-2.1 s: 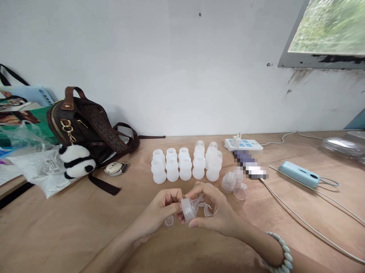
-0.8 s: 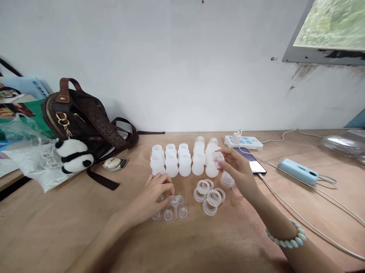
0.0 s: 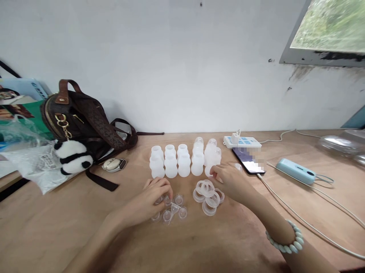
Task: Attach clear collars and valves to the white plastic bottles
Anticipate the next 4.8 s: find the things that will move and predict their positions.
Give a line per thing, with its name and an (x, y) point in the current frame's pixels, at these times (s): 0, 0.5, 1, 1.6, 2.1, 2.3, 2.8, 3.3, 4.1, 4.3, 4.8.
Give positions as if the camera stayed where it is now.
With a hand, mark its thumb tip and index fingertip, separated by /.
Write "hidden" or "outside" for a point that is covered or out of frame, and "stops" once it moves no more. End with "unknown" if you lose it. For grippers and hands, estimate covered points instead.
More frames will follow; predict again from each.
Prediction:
white plastic bottle: (198, 149) (198, 149) (197, 149) (171, 188) (179, 192) (153, 176) (160, 177) (175, 195) (172, 194) (175, 196) (171, 193)
clear dome cap: (199, 141) (199, 141) (200, 153) (203, 173) (212, 182) (263, 145) (237, 171) (237, 171) hidden hidden hidden
clear screw collar: (198, 145) (198, 145) (196, 158) (192, 178) (201, 185) (170, 162) (177, 165) (195, 189) (194, 187) (197, 190) (204, 185)
clear silicone nipple: hidden hidden hidden (199, 175) (208, 183) (175, 158) (182, 162) (202, 187) (200, 186) (203, 189) (208, 182)
left hand: (162, 200)/(170, 203) (161, 199)/(171, 202) (164, 188)/(173, 190) (178, 201)/(166, 175) (181, 201)/(178, 187) (158, 178)/(155, 175) (163, 182)/(159, 173) (180, 202)/(178, 187) (178, 202)/(175, 187) (180, 205)/(178, 187) (173, 193)/(173, 190)
right hand: (211, 177)/(213, 181) (211, 174)/(213, 181) (199, 142)/(198, 140) (197, 172)/(201, 171) (215, 172)/(218, 178) (262, 146)/(262, 149) (242, 175)/(242, 168) (190, 190)/(193, 189) (197, 194)/(193, 178) (199, 191)/(194, 175) (202, 193)/(201, 185)

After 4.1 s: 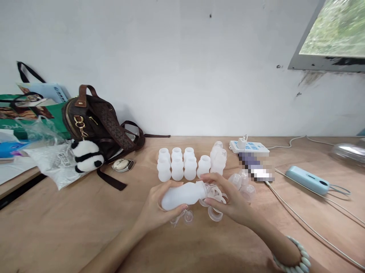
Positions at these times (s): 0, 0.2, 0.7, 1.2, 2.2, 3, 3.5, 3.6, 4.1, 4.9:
white plastic bottle: (181, 196) (184, 198) (180, 194) (184, 191) (205, 162) (206, 154) stops
clear screw collar: (201, 190) (204, 193) (212, 189) (206, 204) (214, 169) (203, 182) (204, 195) (204, 195) (214, 188) (202, 208)
clear silicone nipple: (208, 189) (211, 192) (216, 186) (212, 203) hidden (210, 181) (210, 193) (210, 194) (206, 193) (164, 185)
left hand: (185, 204)/(183, 189) (188, 207)/(186, 189) (182, 195)/(180, 192) (189, 202)/(184, 182) (183, 195)/(179, 173) (189, 194)/(193, 190) (211, 191)/(212, 199) (213, 193)/(213, 199) (210, 190)/(205, 199) (162, 181)/(162, 186)
right hand: (205, 197)/(201, 181) (207, 194)/(202, 178) (211, 196)/(210, 188) (202, 204)/(201, 198) (207, 171)/(212, 171) (201, 191)/(205, 184) (205, 204)/(206, 195) (205, 204)/(209, 192) (219, 190)/(221, 177) (200, 217)/(196, 209)

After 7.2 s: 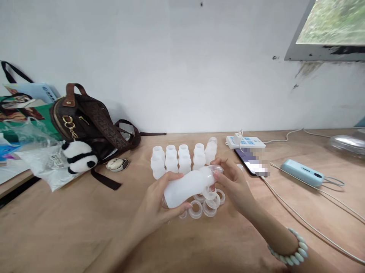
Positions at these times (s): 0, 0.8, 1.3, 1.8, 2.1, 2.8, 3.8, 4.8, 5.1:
white plastic bottle: (185, 188) (152, 168) (151, 169) (172, 186) (187, 202) (179, 198) (147, 163) (220, 161) (212, 164)
clear dome cap: (216, 173) (253, 155) (254, 169) hidden hidden hidden hidden hidden hidden
clear screw collar: (207, 177) (168, 154) (168, 156) (194, 175) (208, 195) (204, 190) (219, 177) (227, 166) (218, 167)
clear silicone nipple: (213, 174) (174, 148) (174, 150) (201, 171) (214, 193) (211, 189) (225, 181) (233, 170) (225, 169)
left hand: (190, 202)/(183, 181) (149, 165)/(154, 168) (149, 168)/(154, 169) (174, 196)/(171, 179) (187, 213)/(189, 192) (181, 208)/(178, 188) (150, 171)/(155, 163) (168, 188)/(167, 175) (168, 190)/(168, 178)
right hand: (212, 173)/(214, 167) (250, 155)/(252, 151) (246, 170)/(249, 168) (224, 174)/(219, 166) (204, 189)/(206, 193) (204, 205)/(200, 178) (216, 183)/(218, 171) (221, 170)/(223, 166) (214, 170)/(216, 166)

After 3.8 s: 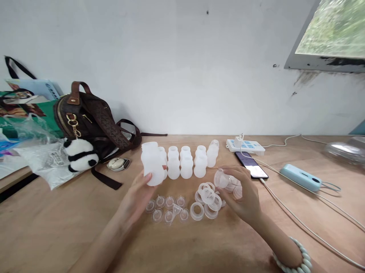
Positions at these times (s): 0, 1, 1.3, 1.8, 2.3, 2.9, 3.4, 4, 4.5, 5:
white plastic bottle: (153, 163) (222, 163) (215, 165) (218, 164) stops
clear screw collar: (221, 179) (229, 168) (219, 169) (195, 203) (191, 205) (188, 207) (195, 222) (230, 167) (224, 169) (218, 171)
clear silicone nipple: (229, 182) (235, 172) (227, 171) (204, 203) (199, 205) (196, 207) (201, 216) (153, 193) (144, 221) (147, 213)
left hand: (155, 170)/(159, 163) (172, 188)/(171, 175) (172, 190)/(172, 178) (183, 204)/(187, 199) (189, 203)/(195, 209) (192, 206)/(191, 215) (195, 218)/(189, 227) (148, 192)/(147, 199) (142, 212)/(138, 222) (145, 199)/(146, 203)
right hand: (219, 185)/(222, 173) (223, 172)/(225, 168) (216, 172)/(217, 168) (197, 211)/(196, 198) (199, 214)/(194, 203) (195, 213)/(189, 209) (195, 245)/(194, 212) (234, 166)/(227, 168) (229, 166)/(223, 172) (218, 176)/(216, 163)

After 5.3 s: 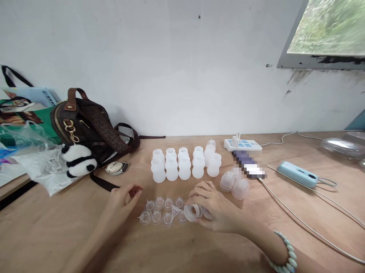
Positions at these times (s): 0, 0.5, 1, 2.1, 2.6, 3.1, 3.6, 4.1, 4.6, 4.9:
clear screw collar: (192, 211) (198, 206) stops
white plastic bottle: (209, 153) (209, 153) (209, 154) (178, 199) (175, 195) (168, 191) (168, 189) (183, 204) (183, 205) (180, 204)
clear dome cap: (212, 143) (212, 143) (211, 144) (209, 183) (208, 187) (225, 178) (236, 173) hidden hidden hidden
clear screw collar: (210, 148) (210, 148) (210, 149) (200, 187) (198, 190) (189, 180) (188, 178) (204, 194) (203, 195) (203, 198)
clear silicone nipple: hidden hidden hidden (206, 184) (205, 187) (197, 176) (194, 173) (212, 189) (211, 192) (212, 196)
left hand: (141, 190)/(143, 192) (142, 188)/(142, 189) (148, 170)/(149, 170) (180, 207)/(179, 189) (173, 191)/(175, 192) (169, 194)/(170, 188) (167, 191)/(166, 185) (182, 213)/(182, 193) (183, 213)/(183, 194) (179, 211)/(180, 196)
right hand: (195, 217)/(186, 208) (204, 210)/(194, 204) (213, 153)/(210, 148) (203, 180)/(208, 188) (205, 192)/(204, 186) unknown

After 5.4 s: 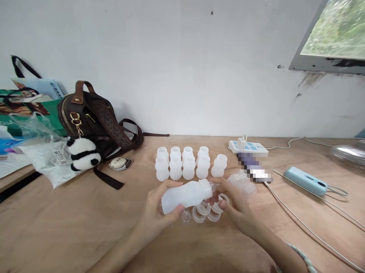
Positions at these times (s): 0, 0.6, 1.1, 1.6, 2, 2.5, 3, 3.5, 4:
white plastic bottle: (182, 197) (189, 205) (185, 197) (236, 141) (219, 149) (216, 154) stops
clear screw collar: (205, 190) (212, 200) (212, 209) (259, 151) (229, 148) (225, 150) (212, 174) (192, 208) (191, 209)
clear silicone nipple: (213, 187) (219, 199) (219, 206) (265, 150) (234, 148) (231, 150) (219, 174) (199, 207) (198, 208)
left hand: (183, 204)/(182, 191) (188, 213)/(188, 196) (184, 204)/(182, 188) (182, 206)/(183, 183) (179, 200)/(183, 185) (178, 198)/(182, 186) (182, 197)/(187, 192) (196, 208)/(196, 211) (196, 209)/(194, 212)
right hand: (214, 201)/(207, 182) (208, 207)/(203, 191) (212, 222)/(204, 196) (250, 150)/(251, 148) (226, 150)/(224, 149) (224, 154)/(219, 152) (208, 181)/(216, 168) (196, 218)/(192, 208) (195, 219)/(193, 211)

